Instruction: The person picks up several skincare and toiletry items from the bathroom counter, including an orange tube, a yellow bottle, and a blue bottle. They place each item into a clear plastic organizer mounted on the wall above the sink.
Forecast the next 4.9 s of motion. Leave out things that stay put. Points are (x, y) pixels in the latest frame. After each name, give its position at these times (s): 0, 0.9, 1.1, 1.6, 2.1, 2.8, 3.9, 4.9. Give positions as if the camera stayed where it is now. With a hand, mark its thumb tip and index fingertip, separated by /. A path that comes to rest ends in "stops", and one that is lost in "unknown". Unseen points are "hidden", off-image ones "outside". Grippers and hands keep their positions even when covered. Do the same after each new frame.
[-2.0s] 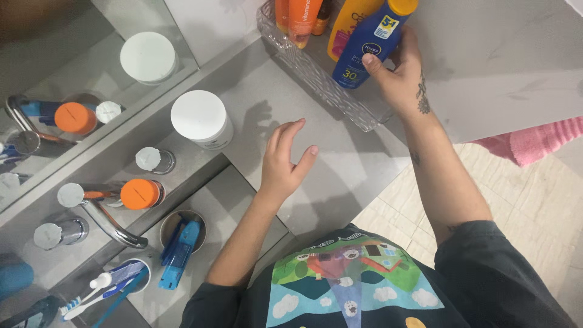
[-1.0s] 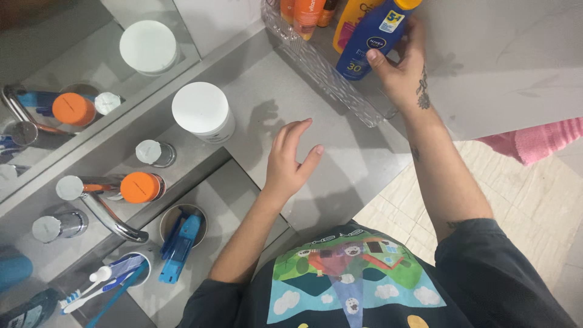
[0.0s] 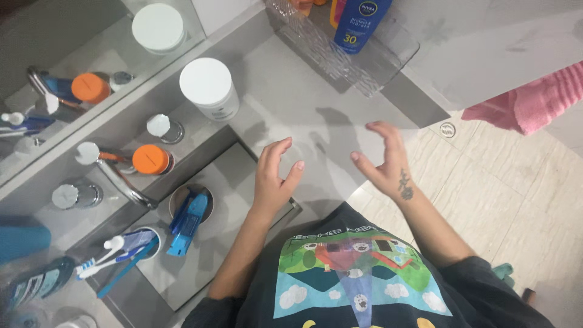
left hand: (301, 164)/(290, 141) (282, 221)/(268, 197) (275, 233)/(260, 211) (263, 276)/(244, 256) outside/(228, 316) outside outside outside
right hand: (353, 155)/(371, 126) (323, 214)/(331, 188) (319, 223)/(325, 198) (306, 256)/(303, 234) (292, 294)/(282, 274) (248, 309)/(228, 293) outside/(152, 323) (190, 322)/(160, 314)

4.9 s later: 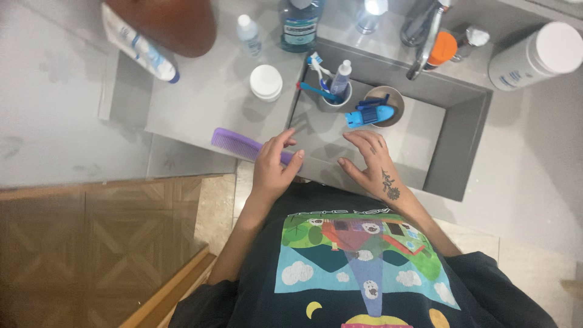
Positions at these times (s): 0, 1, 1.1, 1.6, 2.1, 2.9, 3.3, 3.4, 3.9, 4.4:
small white jar with orange and black label: (266, 83) (266, 83) (266, 83) (266, 83) (266, 83) (266, 83) (266, 83) (266, 83) (240, 74) (243, 74)
left hand: (302, 153)/(293, 130) (302, 143)/(294, 120) (303, 142)/(296, 119) (316, 146)/(312, 110) (319, 153)/(321, 126) (263, 123)/(258, 109) (257, 104)/(250, 84) (258, 98)/(250, 75) (255, 92)/(239, 56) (257, 90)/(238, 54)
right hand: (341, 163)/(345, 135) (348, 165)/(354, 138) (347, 166)/(355, 138) (356, 176)/(392, 143) (355, 176)/(390, 145) (325, 157)/(336, 120) (318, 157)/(325, 123) (318, 157)/(324, 123) (314, 155)/(322, 123) (316, 156)/(326, 127)

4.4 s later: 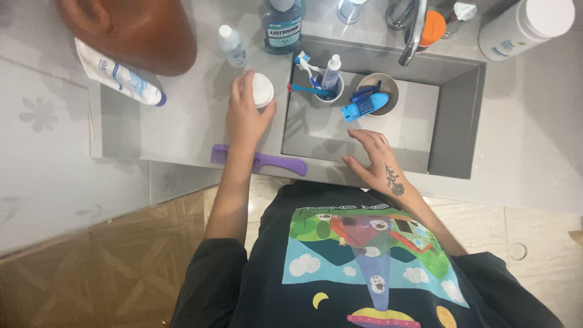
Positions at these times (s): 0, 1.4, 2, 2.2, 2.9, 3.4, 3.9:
small white jar with orange and black label: (260, 91) (378, 155) (468, 191) (492, 200) (548, 233) (575, 234) outside
left hand: (274, 104)/(251, 71) (366, 163)/(366, 133) (407, 160)/(409, 151) (422, 169)/(424, 160) (462, 193)/(463, 181) (481, 206)/(483, 187) (499, 215)/(502, 181)
right hand: (346, 161)/(351, 131) (369, 187)/(387, 158) (452, 199)/(425, 178) (472, 205)/(436, 184) (509, 224)/(474, 204) (523, 230)/(487, 203) (529, 222)/(506, 192)

